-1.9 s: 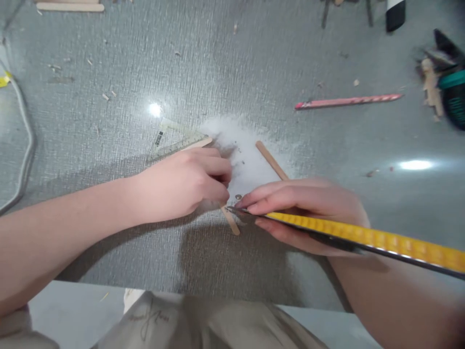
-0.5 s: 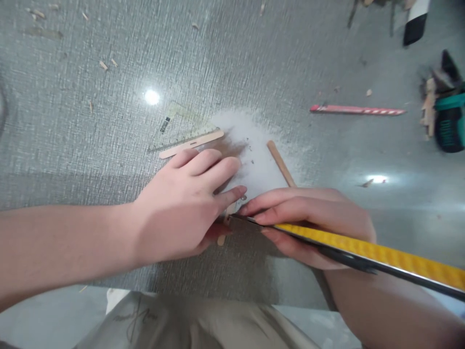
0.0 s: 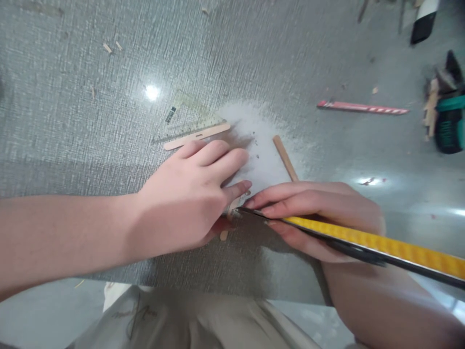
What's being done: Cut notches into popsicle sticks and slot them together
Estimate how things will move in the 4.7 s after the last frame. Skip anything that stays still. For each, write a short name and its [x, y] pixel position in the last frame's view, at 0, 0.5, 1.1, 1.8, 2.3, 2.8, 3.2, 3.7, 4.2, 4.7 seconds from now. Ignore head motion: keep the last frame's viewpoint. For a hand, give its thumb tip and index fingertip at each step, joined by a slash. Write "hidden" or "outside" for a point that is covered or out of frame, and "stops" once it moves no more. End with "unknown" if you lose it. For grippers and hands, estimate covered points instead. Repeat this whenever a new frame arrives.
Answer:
yellow utility knife: [356, 242] [353, 253] [361, 218] [344, 279] [341, 288] [353, 230] [357, 265] [352, 276] [333, 278] [334, 274]
left hand: [233, 220]/[239, 189] [234, 219]/[238, 189] [231, 213]/[236, 190] [235, 216]/[236, 192] [234, 220]/[234, 191] [238, 216]/[237, 191] [237, 196]/[228, 200] [233, 187]/[222, 207] [224, 182]/[218, 205] [216, 182]/[213, 205]
right hand: [263, 217]/[263, 223] [261, 220]/[255, 224] [262, 210]/[262, 211] [260, 231]/[251, 235] [261, 226]/[254, 229] [273, 208]/[273, 212] [272, 223]/[274, 219] [262, 220]/[259, 216] [256, 222]/[254, 219] [254, 221]/[248, 219]

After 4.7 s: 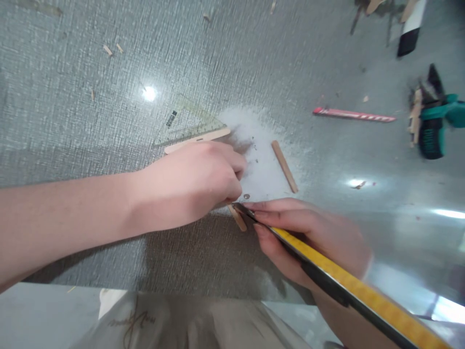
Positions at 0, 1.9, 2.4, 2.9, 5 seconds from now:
yellow utility knife: [334, 278] [347, 238] [348, 219] [353, 220] [345, 215]
right hand: [255, 225]/[250, 224] [260, 217]/[256, 217] [258, 214]/[258, 215] [266, 212]/[263, 213] [263, 213]/[257, 216]

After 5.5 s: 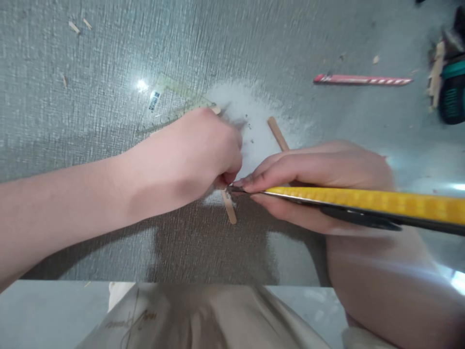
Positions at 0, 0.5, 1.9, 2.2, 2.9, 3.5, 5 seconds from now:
yellow utility knife: [356, 204] [360, 191] [364, 205] [368, 183] [378, 208] [371, 243] [334, 229]
pale notched popsicle stick: hidden [227, 200] hidden [227, 199] [235, 182] [238, 181] [232, 184]
right hand: [251, 193]/[253, 199] [256, 194]/[254, 203] [249, 197]/[246, 207] [254, 197]/[251, 200] [285, 188]/[291, 183] [266, 199]/[261, 194] [273, 197]/[265, 198]

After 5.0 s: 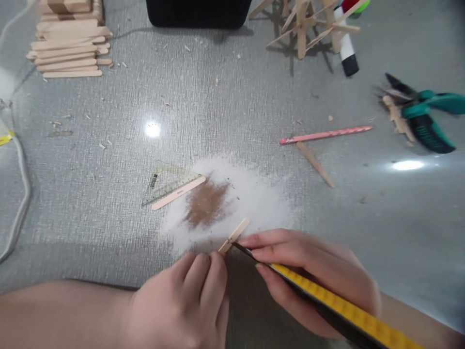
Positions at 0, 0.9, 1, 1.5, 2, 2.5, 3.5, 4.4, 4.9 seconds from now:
yellow utility knife: [323, 302] [318, 311] [303, 316] [305, 335] [300, 338] [326, 343] outside outside outside
left hand: [224, 293]/[218, 288] [222, 284]/[227, 277] [217, 284]/[227, 278] [211, 259]/[215, 256] [194, 246]/[205, 257] [194, 246]/[205, 258] [202, 229]/[212, 239] [209, 233]/[212, 238] [214, 228]/[214, 234]
right hand: [267, 259]/[256, 264] [261, 264]/[248, 267] [256, 275]/[239, 272] [254, 279]/[242, 274] [251, 280]/[239, 281] [259, 272]/[249, 275] [263, 264]/[254, 266] [256, 259]/[242, 264] [254, 259]/[242, 262]

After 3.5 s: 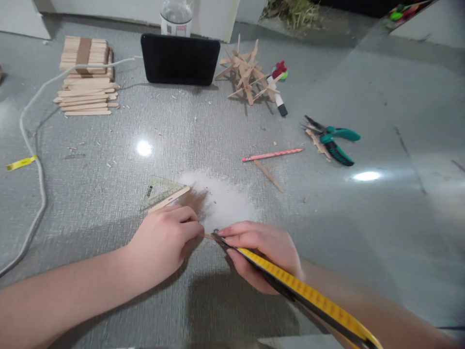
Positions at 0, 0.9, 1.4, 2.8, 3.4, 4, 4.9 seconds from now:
yellow utility knife: [298, 291] [282, 296] [285, 294] [284, 307] [294, 290] [330, 272] outside
pale notched popsicle stick: [209, 236] [209, 234] [211, 233] [209, 233] [211, 234] [219, 238] [216, 292]
left hand: [190, 230]/[199, 239] [195, 232]/[198, 238] [200, 229]/[200, 235] [199, 227]/[199, 233] [201, 228]/[201, 234] [204, 229]/[201, 234] [199, 297]/[204, 329]
right hand: [234, 250]/[225, 248] [230, 248]/[218, 249] [228, 247]/[218, 249] [226, 253]/[216, 256] [229, 248]/[222, 250] [246, 238]/[241, 242] [261, 299]/[256, 325]

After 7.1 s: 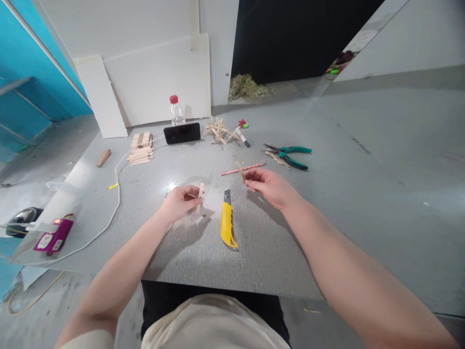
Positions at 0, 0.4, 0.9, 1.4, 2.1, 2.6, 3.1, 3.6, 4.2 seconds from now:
pale notched popsicle stick: [201, 197] [199, 203] [202, 210] [202, 210] [202, 208] [202, 208] [202, 209] [203, 210] [206, 210]
darker brown popsicle stick: [241, 174] [232, 182] [233, 186] [233, 189] stops
short notched wooden stick piece: [275, 158] [275, 158] [275, 158] [274, 157] [272, 167] stops
tan wooden stick piece: [280, 162] [280, 162] [280, 162] hidden hidden hidden [283, 157] [288, 168] [288, 168]
left hand: [202, 201]/[202, 197] [203, 206]/[202, 203] [202, 211]/[206, 209] [203, 211]/[207, 209] [202, 210]/[206, 208] [203, 210]/[206, 208] [203, 211]/[205, 209] [202, 213]/[205, 212] [203, 216]/[208, 214]
right hand: [243, 180]/[242, 179] [240, 188]/[239, 189] [241, 192]/[235, 192] [283, 168]/[277, 161] [279, 168]/[281, 167] [274, 166]/[277, 164] [291, 165]/[291, 163] [242, 188]/[241, 187] [243, 191]/[242, 194]

